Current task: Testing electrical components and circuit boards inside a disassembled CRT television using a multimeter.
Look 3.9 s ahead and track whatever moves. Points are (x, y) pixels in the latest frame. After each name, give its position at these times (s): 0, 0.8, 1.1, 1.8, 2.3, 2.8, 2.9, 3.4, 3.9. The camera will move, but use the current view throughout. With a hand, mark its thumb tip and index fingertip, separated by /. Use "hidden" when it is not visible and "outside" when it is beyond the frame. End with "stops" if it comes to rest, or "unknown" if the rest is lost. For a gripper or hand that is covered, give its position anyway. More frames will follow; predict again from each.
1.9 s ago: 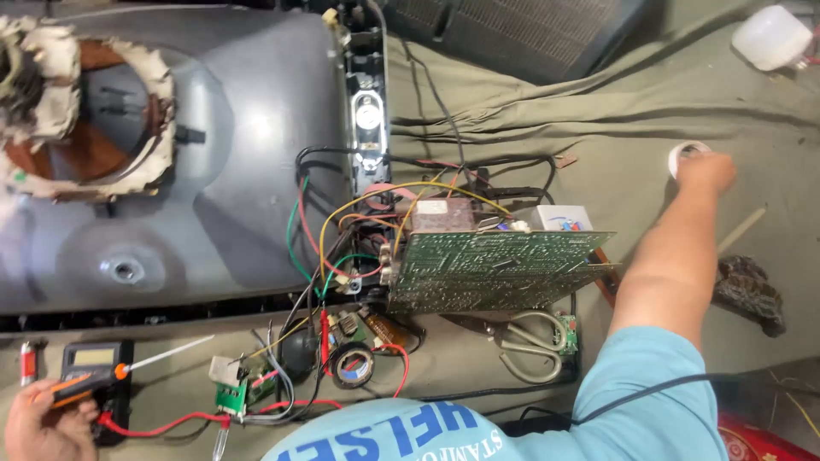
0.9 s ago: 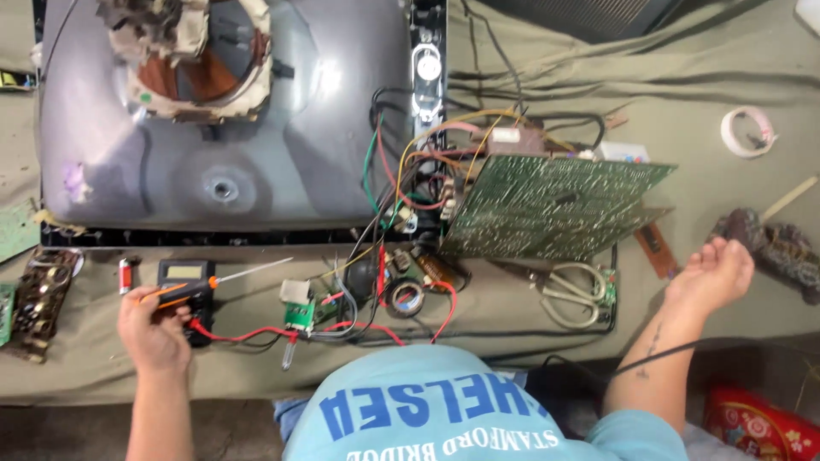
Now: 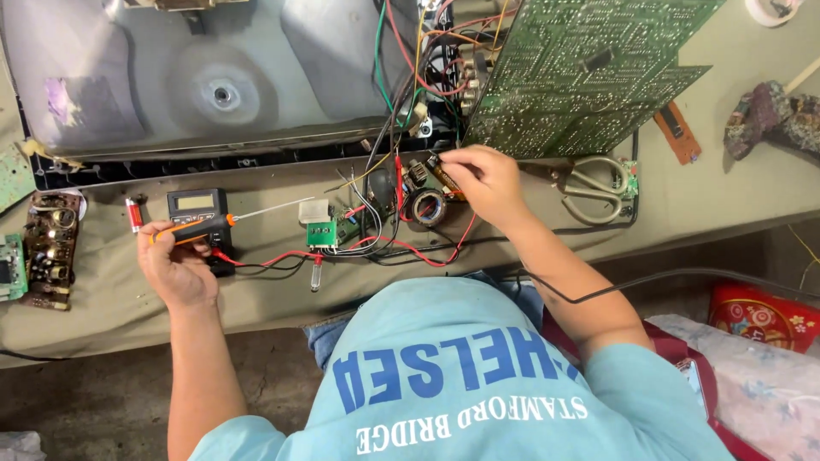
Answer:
small metal screw: (438, 156) (419, 128) (419, 126) (421, 125) (422, 126) (421, 127) (422, 126) hidden hidden
right hand: (447, 165)/(441, 159) (428, 132)/(422, 129) (424, 132)/(422, 125) (421, 130)/(423, 130) (421, 130)/(423, 129) (420, 132)/(421, 132) (420, 132)/(421, 131) (422, 133)/(425, 134) (425, 161)/(426, 131)

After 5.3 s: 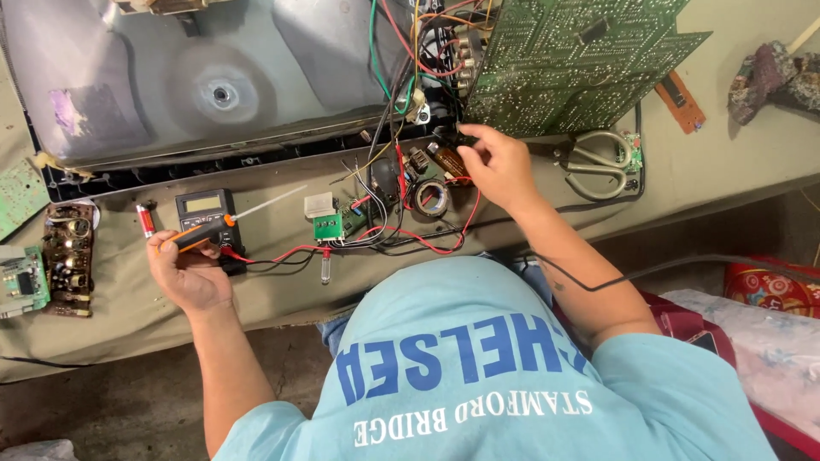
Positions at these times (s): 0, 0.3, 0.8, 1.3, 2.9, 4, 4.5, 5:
orange and black screwdriver: (223, 223) (280, 195) (396, 113) (429, 55) (436, 42) (436, 57) (427, 58) (430, 66)
left hand: (171, 247)/(172, 239) (228, 228)/(217, 218) (415, 123)/(390, 84) (386, 175)/(328, 110) (352, 76)/(311, 77) (420, 94)/(410, 103) (428, 103)/(424, 88) (428, 100)/(433, 89)
right hand: (463, 148)/(457, 129) (493, 142)/(488, 123) (414, 121)/(389, 86) (425, 81)/(421, 56) (414, 60)/(431, 55) (414, 86)/(447, 57) (422, 72)/(439, 58) (439, 65)/(421, 46)

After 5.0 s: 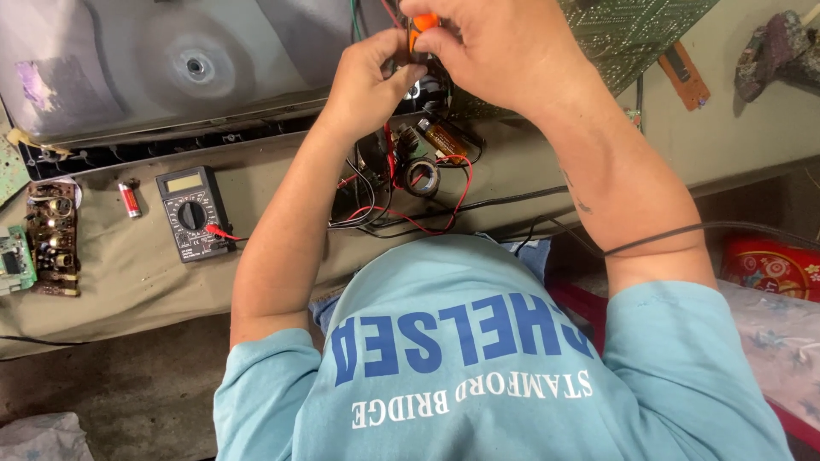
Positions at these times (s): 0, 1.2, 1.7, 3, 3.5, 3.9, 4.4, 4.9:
orange and black screwdriver: (420, 31) (417, 36) (419, 33) (437, 31) (436, 23) (436, 15) (420, 45) hidden
left hand: (420, 69)/(424, 57) (421, 66)/(417, 52) (424, 63)/(416, 55) (433, 55)/(417, 36) (432, 58)/(425, 31) (420, 60)/(431, 46) (430, 57)/(429, 49) (417, 52)/(422, 16)
right hand: (428, 29)/(409, 8) (436, 41)/(418, 39) unknown

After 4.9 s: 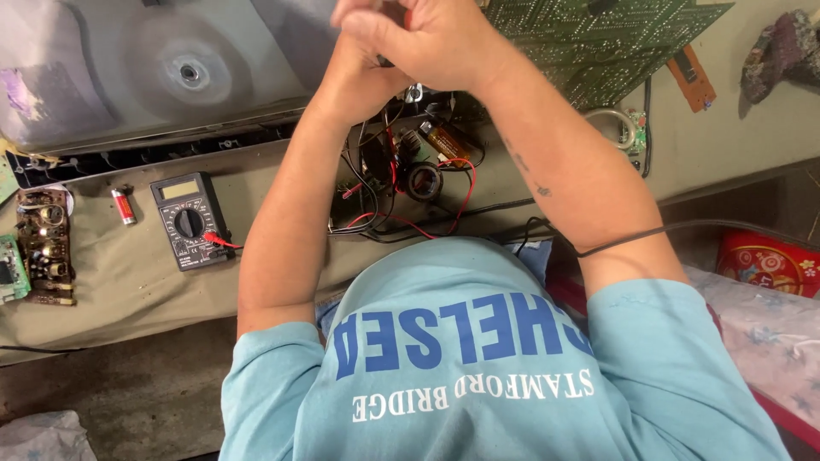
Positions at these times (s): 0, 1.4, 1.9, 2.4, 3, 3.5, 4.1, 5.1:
orange and black screwdriver: hidden hidden hidden hidden (420, 59) (421, 41) (422, 16) (414, 40)
left hand: (419, 62)/(424, 25) (439, 68)/(427, 63) (440, 80)/(415, 60) (440, 77)/(418, 79) (444, 80)/(434, 76) (421, 86)/(422, 65) (428, 61)/(424, 64) (434, 70)/(423, 52)
right hand: (356, 22)/(340, 26) outside/(418, 47) outside/(413, 50) (371, 34)/(385, 53) (396, 13)/(420, 49) outside/(414, 31) outside/(377, 32) outside/(379, 30)

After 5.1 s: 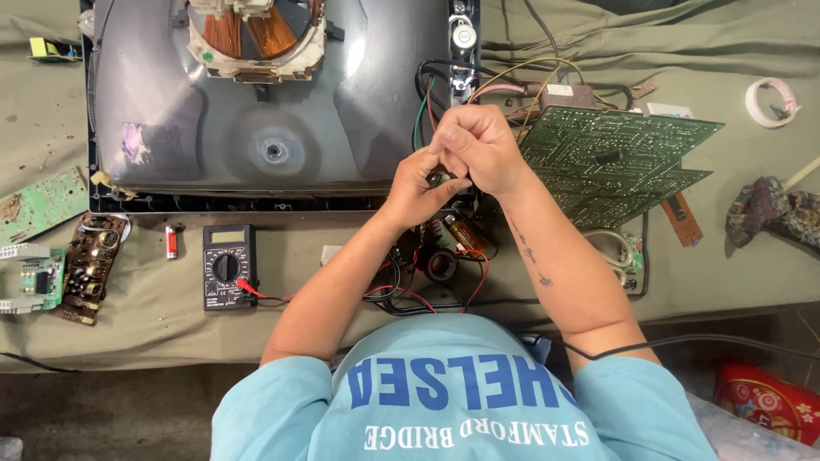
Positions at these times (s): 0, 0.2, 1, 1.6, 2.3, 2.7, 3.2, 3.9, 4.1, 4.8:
right hand: (438, 124)/(435, 150) (445, 115)/(436, 141) (449, 105)/(440, 138) (436, 122)/(441, 153) (433, 142)/(454, 165) (432, 130)/(445, 159) (437, 135)/(431, 149) (439, 134)/(432, 141) (433, 142)/(422, 138) (459, 105)/(459, 121)

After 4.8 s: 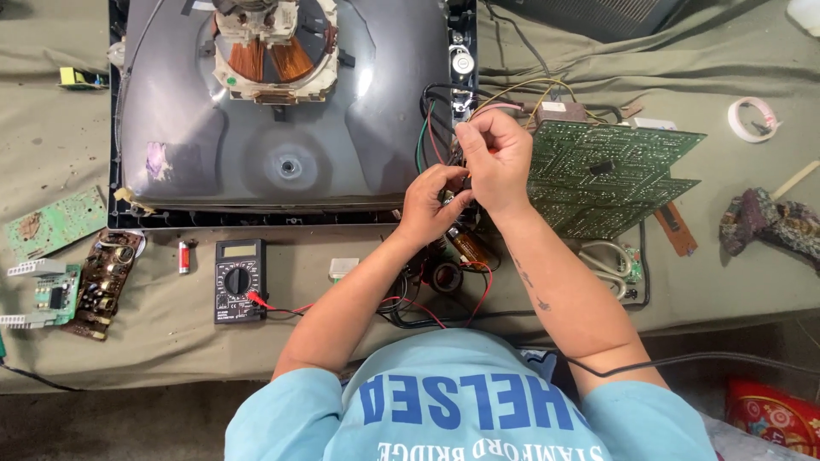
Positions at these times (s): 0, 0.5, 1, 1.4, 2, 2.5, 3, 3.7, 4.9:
orange and black screwdriver: (471, 177) (483, 172) (461, 182) (470, 175) (484, 166) (475, 176) (469, 165) (484, 159) hidden
left hand: (474, 191)/(467, 173) (479, 199)/(469, 190) (474, 190)/(467, 189) (463, 187)/(461, 173) (474, 192)/(467, 173) (481, 187)/(468, 185) (475, 180)/(473, 166) (473, 191)/(461, 194) (470, 193)/(473, 179)
right hand: (461, 123)/(461, 137) (455, 142)/(454, 154) (439, 155)/(434, 165) (425, 141)/(417, 147) (471, 127)/(458, 133) (464, 133)/(458, 146) (480, 102)/(454, 125) (454, 147)/(449, 148) (478, 123)/(459, 141)

